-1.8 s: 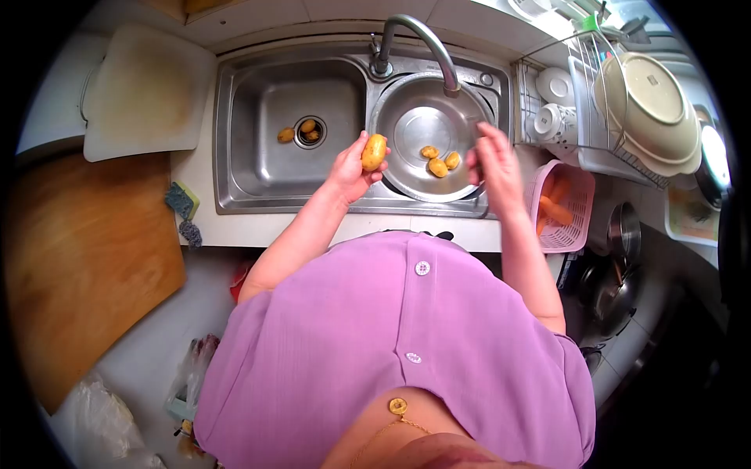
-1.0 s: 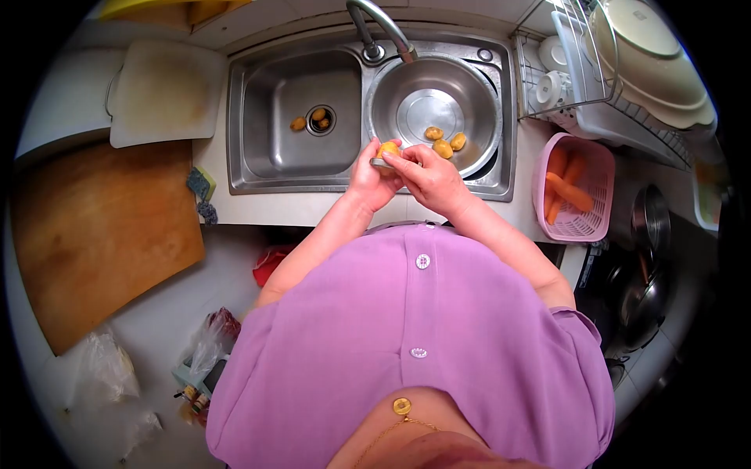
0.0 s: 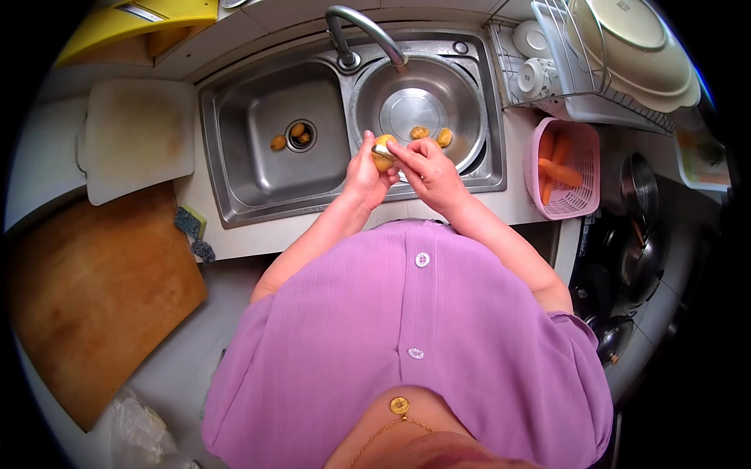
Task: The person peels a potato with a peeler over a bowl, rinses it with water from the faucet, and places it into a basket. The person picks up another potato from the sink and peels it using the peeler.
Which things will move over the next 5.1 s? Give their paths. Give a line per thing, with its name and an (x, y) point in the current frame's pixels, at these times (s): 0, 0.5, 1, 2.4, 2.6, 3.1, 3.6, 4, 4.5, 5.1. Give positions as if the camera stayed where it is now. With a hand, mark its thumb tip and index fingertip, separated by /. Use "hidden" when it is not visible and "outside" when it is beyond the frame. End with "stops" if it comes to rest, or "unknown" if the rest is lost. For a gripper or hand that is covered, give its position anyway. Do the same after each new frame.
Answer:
yellow potato: (384, 154) (388, 152) (394, 151) (386, 151) (389, 151) (393, 151) (394, 152) (400, 150) (393, 156) (399, 158)
metal peeler: (393, 156) (401, 151) (414, 137) (409, 140) (403, 149) (413, 141) (406, 149) (424, 130) (406, 152) (417, 136)
left hand: (367, 132)/(390, 142) (370, 134)/(393, 140) (375, 132)/(397, 141) (366, 134)/(394, 142) (371, 134)/(395, 144) (377, 135)/(402, 144) (379, 139)/(401, 149) (385, 132)/(410, 139) (377, 140)/(401, 152) (382, 142)/(407, 156)
right hand: (404, 165)/(392, 144) (409, 162)/(397, 142) (417, 145)/(409, 127) (427, 155)/(415, 130) (423, 164)/(404, 139) (431, 155)/(421, 125) (424, 162)/(406, 137) (435, 147)/(428, 127) (429, 168)/(408, 141) (439, 155)/(422, 128)

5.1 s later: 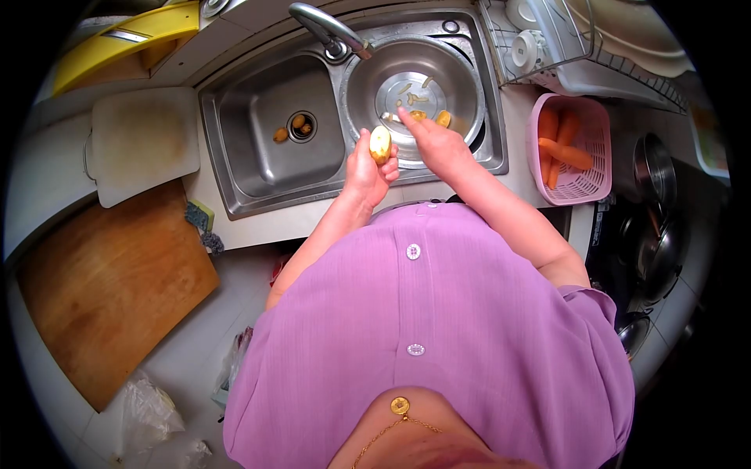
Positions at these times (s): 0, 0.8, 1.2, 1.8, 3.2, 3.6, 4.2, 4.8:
metal peeler: (398, 121) (391, 128) (387, 146) (386, 151) (407, 127) (411, 124) (413, 124) (419, 118)
left hand: (361, 130)/(388, 142) (366, 129)/(390, 137) (365, 126)/(389, 134) (369, 127)/(392, 135) (374, 131)/(399, 143) (369, 127)/(401, 135) (367, 130)/(398, 139) (375, 128)/(404, 134)
right hand: (424, 138)/(402, 111) (417, 149)/(395, 123) (412, 158)/(387, 136) (411, 160)/(390, 135) (426, 142)/(411, 117) (424, 145)/(416, 115) (430, 143)/(417, 114) (440, 136)/(424, 110)

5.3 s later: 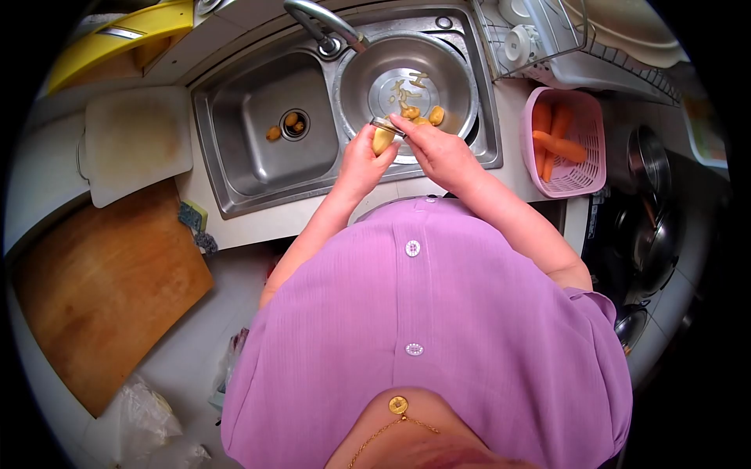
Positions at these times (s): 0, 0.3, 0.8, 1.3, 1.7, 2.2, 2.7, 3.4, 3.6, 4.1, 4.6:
metal peeler: (392, 129) (397, 122) (397, 121) (403, 120) (393, 125) (408, 109) (420, 136) (391, 138) (404, 123) (394, 133) (415, 121)
left hand: (398, 147)/(386, 132) (394, 143)/(384, 128) (402, 142)/(398, 131) (393, 141)/(382, 115) (396, 144)/(381, 128) (398, 141)/(382, 121) (395, 136)/(389, 112) (395, 151)/(386, 136) (396, 153)/(387, 139) (389, 153)/(376, 139) (399, 156)/(391, 139)
right hand: (412, 143)/(397, 118) (414, 135)/(401, 111) (412, 137)/(399, 110) (419, 134)/(407, 109) (413, 141)/(395, 118) (420, 127)/(413, 102) (417, 122)/(403, 126) (412, 148)/(395, 125) (421, 138)/(405, 116) (419, 148)/(396, 124) (428, 133)/(419, 109)

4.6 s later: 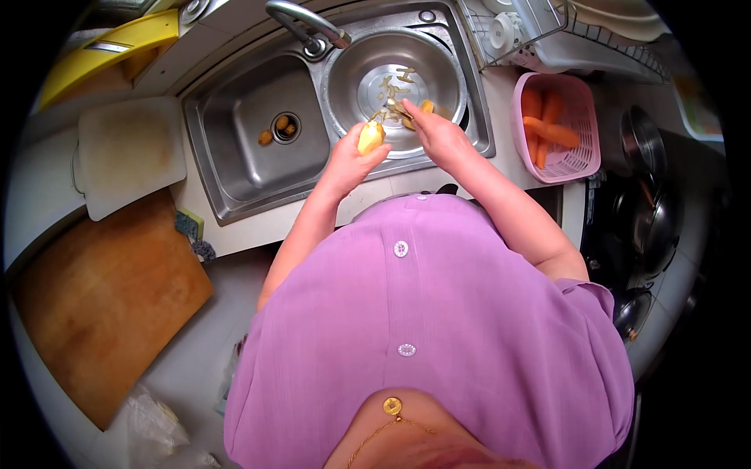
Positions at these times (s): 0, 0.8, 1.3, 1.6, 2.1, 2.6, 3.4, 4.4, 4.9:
metal peeler: (402, 114) (381, 118) (380, 119) (389, 116) (401, 120) (386, 118) (387, 116) (390, 112) (402, 110)
left hand: (389, 149)/(380, 134) (353, 111)/(388, 126) (352, 114)/(389, 130) (352, 113)/(386, 129) (361, 112)/(396, 132) (357, 112)/(386, 125) (359, 109)/(384, 125) (350, 103)/(381, 115) (356, 106)/(390, 120)
right hand: (416, 125)/(406, 102) (400, 133)/(387, 103) (403, 138)/(385, 113) (410, 132)/(396, 101) (413, 131)/(404, 109) (403, 137)/(391, 108) (402, 134)/(391, 106) (407, 128)/(396, 98) (415, 128)/(406, 99)

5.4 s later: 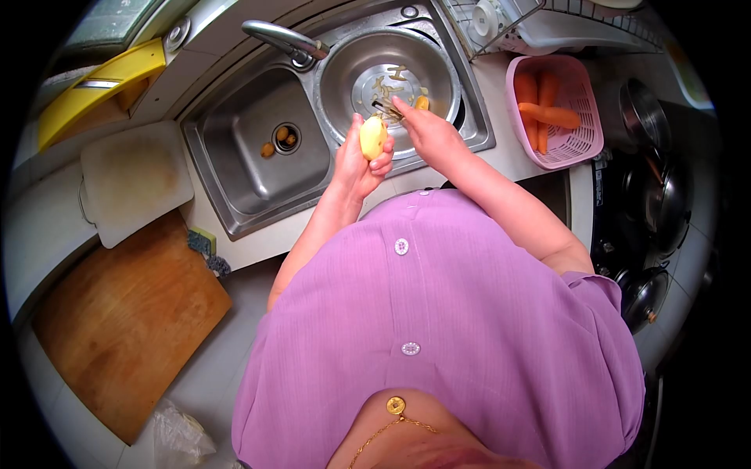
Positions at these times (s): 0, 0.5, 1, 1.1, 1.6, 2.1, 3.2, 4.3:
metal peeler: (391, 113) (378, 121) (377, 129) (380, 122) (400, 110) (387, 121) (412, 133) (408, 134)
left hand: (352, 116)/(384, 126) (348, 114)/(378, 127) (354, 112)/(386, 127) (358, 113)/(389, 129) (385, 133)/(381, 122) (387, 145)/(380, 129) (365, 123)/(384, 113) (367, 122)/(383, 114)
right hand: (407, 125)/(392, 101) (400, 135)/(382, 109) (405, 134)/(380, 111) (409, 130)/(382, 109) (413, 125)/(401, 99) (403, 137)/(389, 112) (393, 139)/(394, 130) (391, 140)/(389, 126)

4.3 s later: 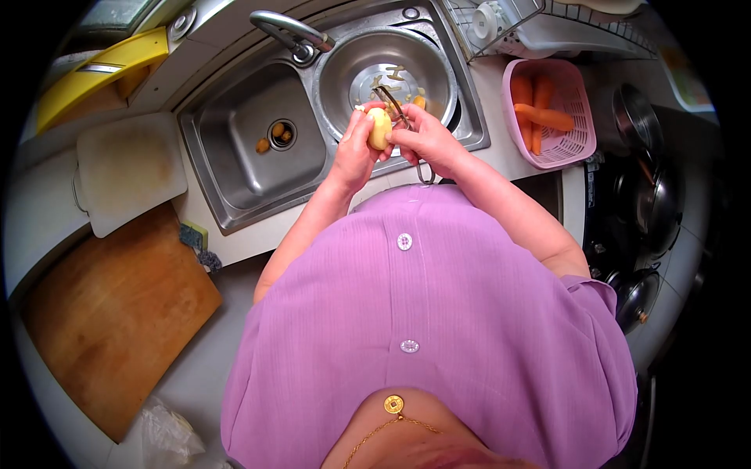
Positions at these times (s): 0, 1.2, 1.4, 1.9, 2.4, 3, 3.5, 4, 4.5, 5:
left hand: (368, 115)/(384, 108) (385, 140)/(381, 111) stops

